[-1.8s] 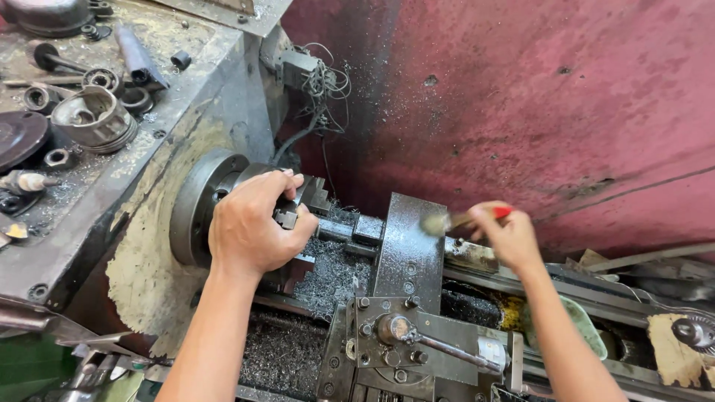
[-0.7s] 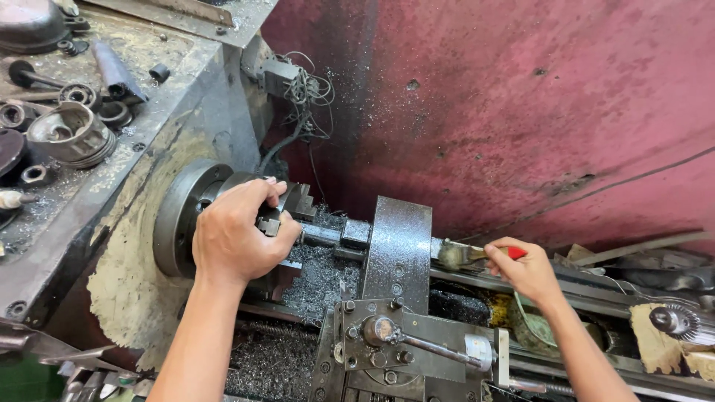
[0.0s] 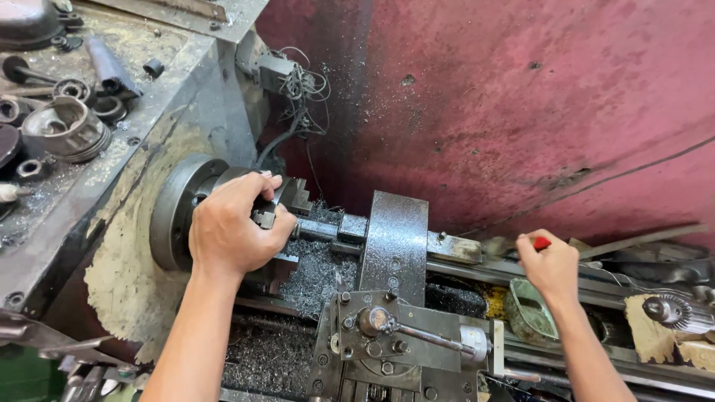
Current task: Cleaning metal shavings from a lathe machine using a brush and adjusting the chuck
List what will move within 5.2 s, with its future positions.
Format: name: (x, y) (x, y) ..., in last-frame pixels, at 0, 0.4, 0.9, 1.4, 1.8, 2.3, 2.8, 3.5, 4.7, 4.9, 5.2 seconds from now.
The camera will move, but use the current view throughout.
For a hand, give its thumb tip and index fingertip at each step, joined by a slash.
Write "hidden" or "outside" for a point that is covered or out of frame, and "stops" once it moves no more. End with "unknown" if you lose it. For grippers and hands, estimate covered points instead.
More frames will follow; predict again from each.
red-handled paintbrush: (516, 245) (491, 242) (468, 228) (492, 241) (459, 246) (463, 233) (513, 235) (485, 238) (506, 244) (507, 238) (506, 245)
right hand: (523, 239)/(519, 242) (497, 238)/(493, 238) (477, 225)/(474, 224) (500, 236)/(497, 237) (464, 244)/(459, 244) (466, 229)/(461, 231) (514, 230)/(509, 229) (489, 233)/(483, 233) (506, 242)/(504, 243) (508, 234)/(506, 234) (511, 242)/(508, 242)

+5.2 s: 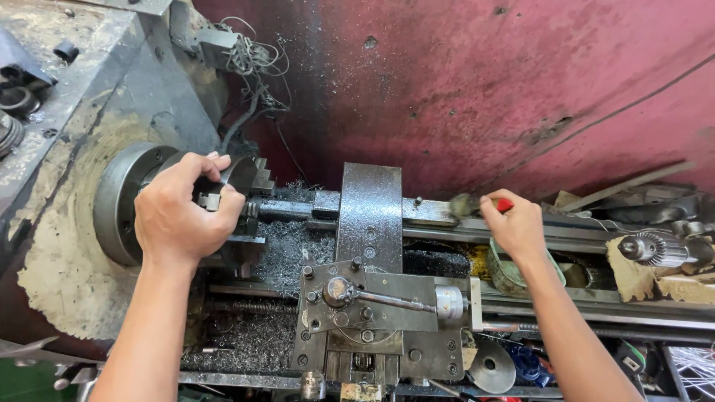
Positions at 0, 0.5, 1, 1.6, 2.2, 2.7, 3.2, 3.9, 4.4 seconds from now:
red-handled paintbrush: (480, 204) (511, 265) (533, 270) (558, 273) (522, 296) (536, 275) (481, 278) (495, 278) (504, 260)
green plastic tub: (525, 269) (524, 264) (554, 265) (585, 269) stops
right hand: (484, 201)/(482, 201) (507, 257)/(506, 266) (534, 265)/(533, 269) (562, 269)/(561, 276) (514, 294)/(507, 301) (530, 269)/(532, 282) (484, 276)/(477, 282) (490, 273)/(481, 281) (503, 254)/(499, 263)

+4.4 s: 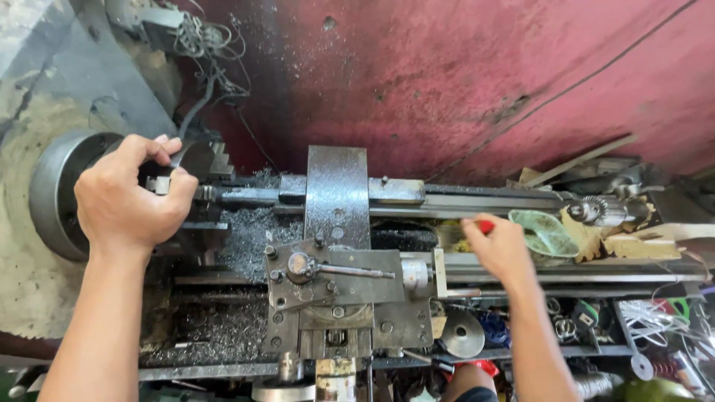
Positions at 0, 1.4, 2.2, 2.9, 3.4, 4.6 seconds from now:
red-handled paintbrush: (467, 229) (488, 237) (514, 261) (540, 300) (527, 306) (529, 309)
right hand: (466, 223)/(463, 232) (487, 234)/(489, 239) (507, 261)/(509, 271) (536, 302)/(534, 298) (525, 310)/(526, 296) (530, 316)/(528, 302)

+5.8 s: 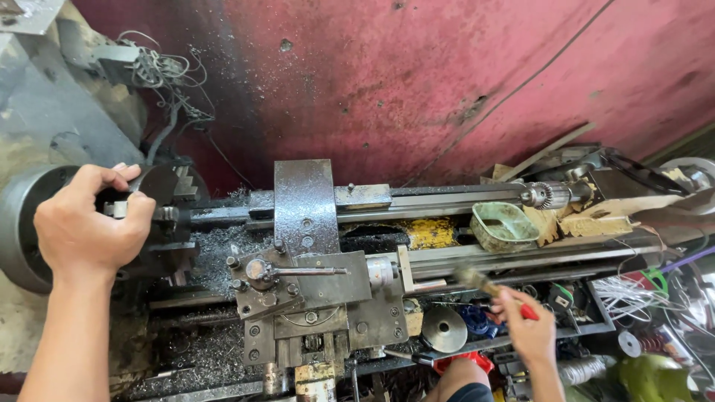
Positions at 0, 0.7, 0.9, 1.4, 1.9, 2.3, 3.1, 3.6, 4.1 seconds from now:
red-handled paintbrush: (495, 291) (517, 306) (555, 292) (530, 250) (520, 243) (538, 234) (460, 207) (455, 208) (389, 212)
right hand: (501, 298)/(496, 292) (518, 306)/(516, 303) (556, 299)/(557, 291) (528, 256)/(530, 243) (512, 251)/(517, 237) (533, 240)/(538, 228) (453, 205)/(461, 215) (455, 206)/(452, 214) (390, 209)/(386, 213)

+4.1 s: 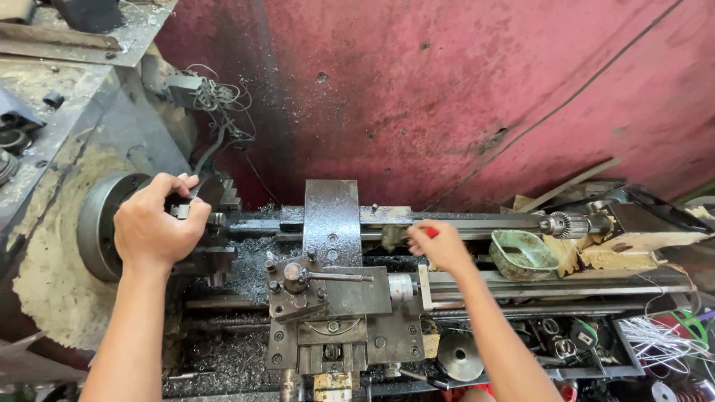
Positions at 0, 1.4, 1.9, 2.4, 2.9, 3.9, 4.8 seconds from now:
red-handled paintbrush: (409, 233) (439, 214) (439, 215) (438, 217) (444, 218) (335, 181) (289, 169)
right hand: (410, 230)/(406, 235) (434, 212)/(439, 230) (441, 208)/(436, 217) (441, 210)/(436, 218) (448, 213)/(444, 219) (333, 181)/(333, 175) (285, 167)/(287, 167)

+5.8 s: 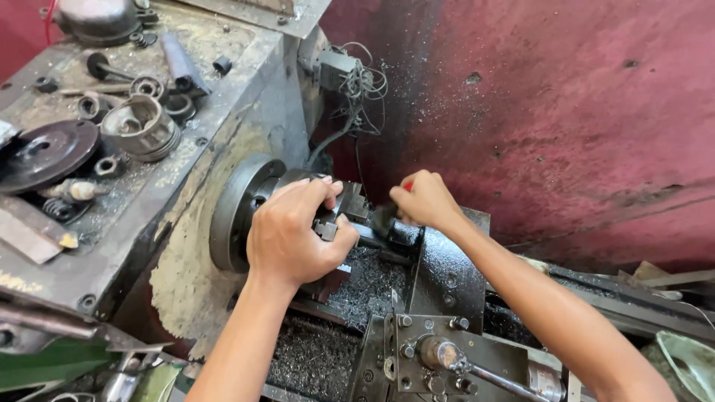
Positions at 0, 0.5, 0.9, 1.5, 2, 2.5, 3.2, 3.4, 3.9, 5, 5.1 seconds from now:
red-handled paintbrush: (394, 204) (370, 201) (376, 188) (380, 194) (384, 217) (360, 299) (364, 273) (369, 255) (374, 263) (375, 282) (378, 265)
right hand: (395, 196)/(397, 210) (364, 202)/(361, 207) (369, 180)/(365, 187) (378, 190)/(372, 194) (383, 217)/(382, 227) (358, 304)/(356, 294) (367, 274)/(364, 273) (370, 265)/(365, 263) (377, 268)/(374, 265) (379, 279)/(375, 277) (379, 270)/(375, 266)

